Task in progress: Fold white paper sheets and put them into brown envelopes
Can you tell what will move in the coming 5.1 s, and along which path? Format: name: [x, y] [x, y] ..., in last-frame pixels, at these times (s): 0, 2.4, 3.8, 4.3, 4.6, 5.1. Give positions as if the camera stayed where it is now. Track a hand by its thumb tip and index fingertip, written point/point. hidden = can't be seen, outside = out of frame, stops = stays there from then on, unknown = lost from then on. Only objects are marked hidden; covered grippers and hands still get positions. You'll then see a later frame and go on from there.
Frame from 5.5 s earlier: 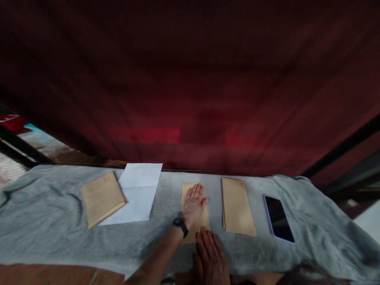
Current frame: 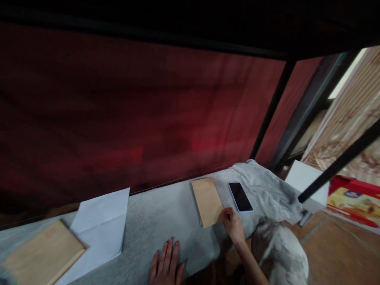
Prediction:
white paper sheet: [99, 231] [93, 237] [91, 252] [157, 231] [161, 229] [157, 226]
left hand: [178, 263]/[177, 246] [117, 261]/[105, 252] [126, 261]/[132, 255] [185, 259]/[185, 250] [164, 257]/[158, 240] [160, 247]/[160, 228]
right hand: [224, 215]/[223, 213] [187, 251]/[181, 242] [184, 254]/[181, 242] [185, 235]/[186, 226] [192, 232]/[190, 223] [167, 240]/[165, 228]

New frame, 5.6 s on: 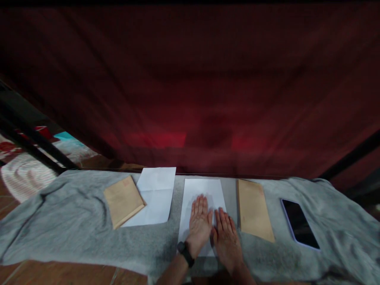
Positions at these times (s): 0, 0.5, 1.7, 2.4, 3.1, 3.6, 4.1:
left hand: [208, 214]/[205, 199] [195, 190]/[190, 182] [198, 236]/[193, 218] [199, 236]/[192, 217] [199, 236]/[191, 218] [190, 242]/[187, 223] [188, 241]/[188, 223]
right hand: [213, 230]/[215, 213] [213, 229]/[216, 213] [214, 219]/[218, 207] [204, 187]/[207, 179] [212, 237]/[214, 221] stops

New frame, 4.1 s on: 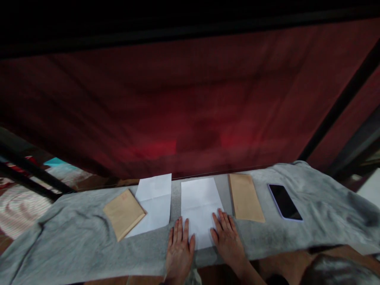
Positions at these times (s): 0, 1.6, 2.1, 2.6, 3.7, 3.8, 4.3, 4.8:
left hand: [190, 237]/[187, 221] [192, 239]/[189, 222] [195, 241]/[189, 224] [194, 242]/[189, 224] [206, 198]/[201, 189] [199, 195]/[195, 187] [210, 190]/[206, 182] [199, 215]/[194, 204]

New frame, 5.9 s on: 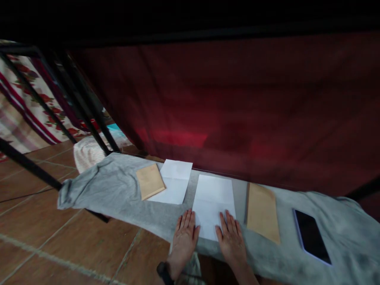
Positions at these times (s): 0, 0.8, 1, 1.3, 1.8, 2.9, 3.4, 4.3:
left hand: [198, 227]/[195, 212] [194, 235]/[205, 225] [193, 233]/[206, 224] [192, 232]/[202, 227] [196, 226]/[197, 223] [192, 211]/[195, 199] [207, 208]/[210, 197] [203, 206]/[200, 193]
right hand: [218, 229]/[221, 215] [222, 231]/[222, 217] [223, 232]/[223, 219] [229, 240]/[226, 226] [239, 240]/[235, 226] [232, 220]/[231, 211] [211, 207]/[212, 198] [212, 203]/[213, 194]

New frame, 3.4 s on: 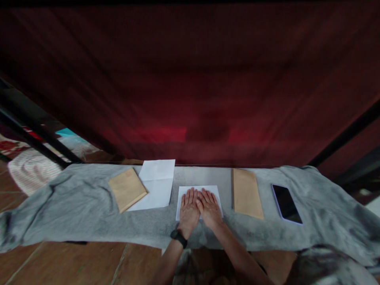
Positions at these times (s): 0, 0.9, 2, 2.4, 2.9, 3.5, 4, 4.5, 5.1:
white paper sheet: [199, 202] [197, 202] [199, 202] [199, 203] [199, 203] [199, 198] [208, 201] [204, 207] [201, 206]
left hand: [195, 204]/[197, 192] [190, 203]/[186, 191] [204, 194]/[201, 184] [201, 212]/[201, 199] [182, 210]/[180, 199] [186, 202]/[187, 199] [196, 216]/[186, 205] [188, 210]/[176, 194] [181, 209]/[180, 195]
right hand: [199, 201]/[198, 193] [199, 198]/[199, 189] [205, 222]/[198, 217] [210, 218]/[205, 208] [203, 218]/[202, 205] [205, 215]/[202, 200] [215, 210]/[211, 206] [228, 222]/[228, 221] [215, 218]/[210, 207]

